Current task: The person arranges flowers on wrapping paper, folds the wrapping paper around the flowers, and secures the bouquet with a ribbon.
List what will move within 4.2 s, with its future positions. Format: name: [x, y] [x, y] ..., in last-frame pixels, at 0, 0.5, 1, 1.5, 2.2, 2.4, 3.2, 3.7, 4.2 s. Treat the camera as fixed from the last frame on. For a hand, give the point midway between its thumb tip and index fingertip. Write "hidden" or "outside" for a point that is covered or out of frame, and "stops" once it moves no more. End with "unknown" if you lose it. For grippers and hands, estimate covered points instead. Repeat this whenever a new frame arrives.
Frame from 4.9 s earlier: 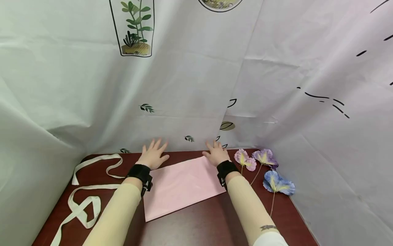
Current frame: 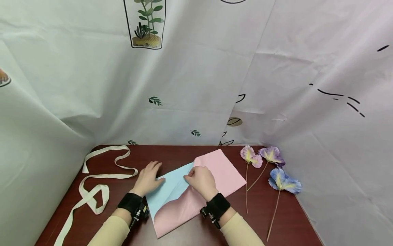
pink and light blue wrapping paper: [188, 190] [188, 191] [184, 185] [188, 179] [189, 184] stops
left hand: [162, 173] [165, 180] [153, 172] [144, 170] [173, 194] stops
right hand: [187, 180] [189, 181] [202, 183] [210, 194] [212, 189] [213, 171] [206, 190] [204, 161] [204, 154]

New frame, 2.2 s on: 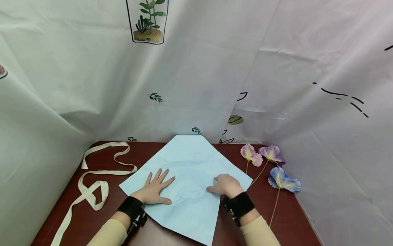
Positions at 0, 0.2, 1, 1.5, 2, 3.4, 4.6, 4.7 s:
pink and light blue wrapping paper: [189, 182] [189, 182] [187, 181] [188, 183] [187, 182] [188, 182] [185, 175] [185, 174]
left hand: [173, 191] [173, 191] [172, 189] [172, 189] [172, 189] [173, 188] [175, 183] [176, 184]
right hand: [212, 187] [213, 169] [206, 188] [204, 159] [204, 151] [208, 151] [194, 170] [194, 169]

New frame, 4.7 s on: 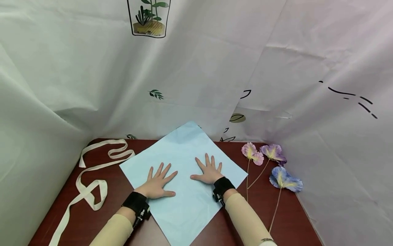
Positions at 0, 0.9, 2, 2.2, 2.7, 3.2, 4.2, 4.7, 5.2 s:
pink artificial flower: [249, 159] [249, 159] [249, 159] [249, 159] [250, 158] [248, 156] [247, 147] [195, 139] [189, 137]
right hand: [194, 168] [212, 166] [253, 181] [250, 187] [250, 193] [249, 190] [231, 177] [190, 174] [184, 163]

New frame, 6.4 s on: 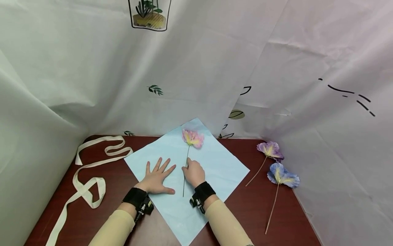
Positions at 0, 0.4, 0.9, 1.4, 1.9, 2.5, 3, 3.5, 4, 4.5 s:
right hand: [185, 165] [186, 164] [185, 163] [185, 163] [186, 163] [246, 175] [284, 197] [280, 201] stops

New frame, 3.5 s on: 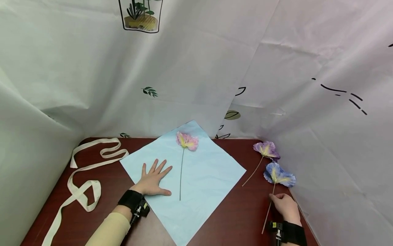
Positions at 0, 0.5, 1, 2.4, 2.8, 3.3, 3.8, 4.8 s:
blue artificial flower: [275, 182] [275, 181] [275, 181] [272, 177] [262, 169] [242, 155] [211, 148] [191, 150]
right hand: [276, 200] [274, 203] [275, 201] [272, 193] [261, 186] [240, 175] [210, 169] [190, 167]

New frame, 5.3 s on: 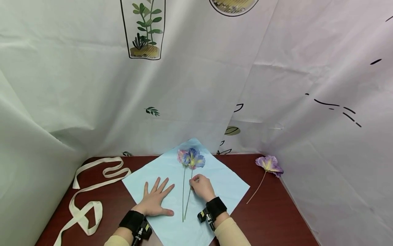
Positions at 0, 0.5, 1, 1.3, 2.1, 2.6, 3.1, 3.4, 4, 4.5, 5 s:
blue artificial flower: [193, 167] [195, 166] [196, 164] [201, 159] [195, 165] stops
right hand: [192, 183] [192, 183] [193, 181] [195, 178] [192, 181] [191, 182] [190, 184] [191, 185] [195, 184] [227, 178] [266, 182]

